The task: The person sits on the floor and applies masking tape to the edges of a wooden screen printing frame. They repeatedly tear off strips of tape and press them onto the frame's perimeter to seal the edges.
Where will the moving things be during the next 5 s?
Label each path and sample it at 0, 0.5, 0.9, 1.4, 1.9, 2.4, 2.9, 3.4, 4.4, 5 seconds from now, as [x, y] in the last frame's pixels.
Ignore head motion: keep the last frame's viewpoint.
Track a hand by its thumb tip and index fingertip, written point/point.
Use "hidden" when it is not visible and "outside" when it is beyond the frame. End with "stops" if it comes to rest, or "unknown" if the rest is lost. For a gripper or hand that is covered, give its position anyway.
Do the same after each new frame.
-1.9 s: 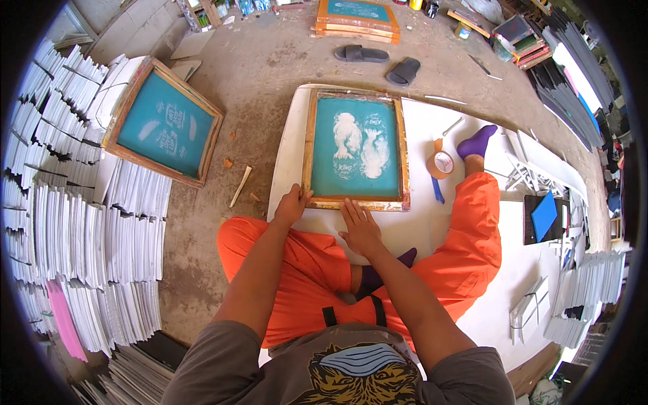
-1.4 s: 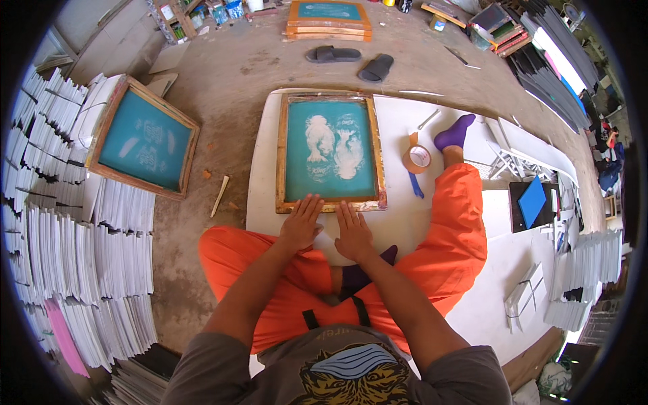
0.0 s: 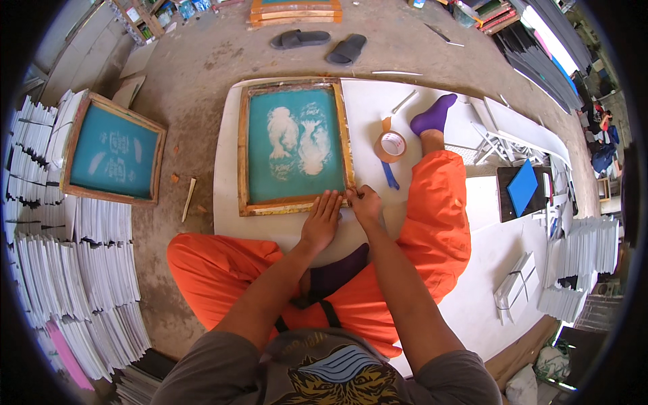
left hand: [338, 218]/[339, 196] [342, 220]/[340, 197] [317, 219]/[314, 194] [289, 219]/[282, 203] [277, 220]/[268, 205] [264, 219]/[259, 202] [262, 235]/[257, 206] [261, 237]/[254, 208] [251, 203]/[240, 211] [254, 201]/[243, 200]
right hand: [346, 192]/[356, 196] [348, 190]/[357, 196] [326, 210]/[330, 189] [326, 214]/[328, 202] [327, 213]/[327, 198] [318, 217]/[323, 201] [272, 233]/[269, 205] [286, 226]/[291, 201] [320, 219]/[327, 202] [311, 220]/[320, 202]

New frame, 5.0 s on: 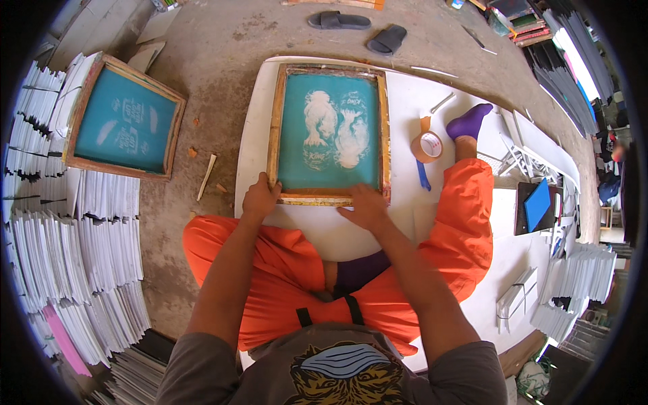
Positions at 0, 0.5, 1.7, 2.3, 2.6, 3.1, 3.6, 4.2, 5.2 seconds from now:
right hand: [338, 210]/[349, 192] [338, 183]/[358, 193] [282, 163]/[306, 186] [337, 169]/[362, 188] [334, 168]/[358, 186] [267, 159]/[286, 187] [266, 158]/[286, 189] [281, 164]/[298, 189] [379, 174]/[390, 167]

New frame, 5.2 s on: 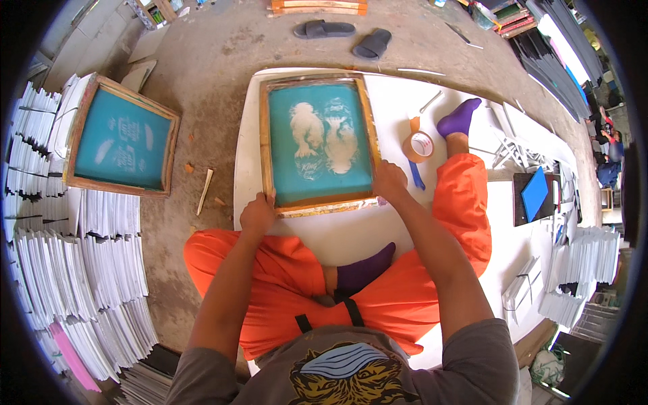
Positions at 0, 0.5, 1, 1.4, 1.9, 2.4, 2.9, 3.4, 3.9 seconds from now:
wooden screen printing frame with teal mesh and two white figures: [319, 142] [296, 149] [296, 150] [300, 147] [302, 147] [317, 147] stops
left hand: [274, 195]/[264, 204] [288, 209]/[275, 204] [291, 207]/[277, 202] [276, 221]/[279, 199] [278, 218]/[277, 199] [340, 212]/[326, 185] [279, 179]/[277, 173] [211, 177]/[232, 177] [202, 176]/[208, 178]
right hand: [373, 178]/[383, 170] [348, 133]/[346, 124] [340, 122]/[344, 120] [376, 128]/[373, 118] [336, 206]/[343, 193] [356, 197]/[359, 186] [299, 194]/[305, 185] [248, 181]/[252, 181] [235, 200]/[228, 190]

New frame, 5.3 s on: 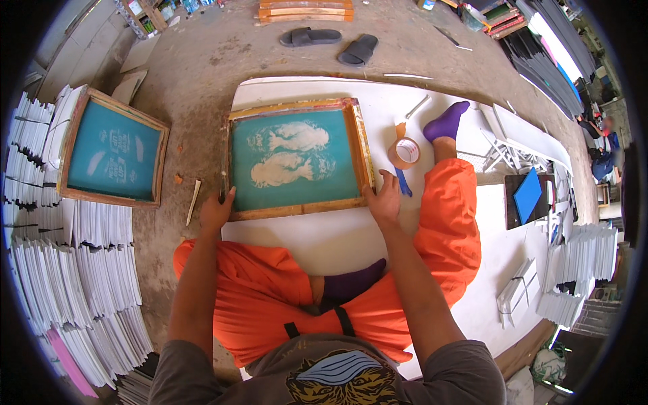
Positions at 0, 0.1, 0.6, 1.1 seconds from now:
right hand: [365, 186]/[377, 175] [356, 189]/[370, 173] [343, 180]/[360, 169] [394, 162]/[399, 153]

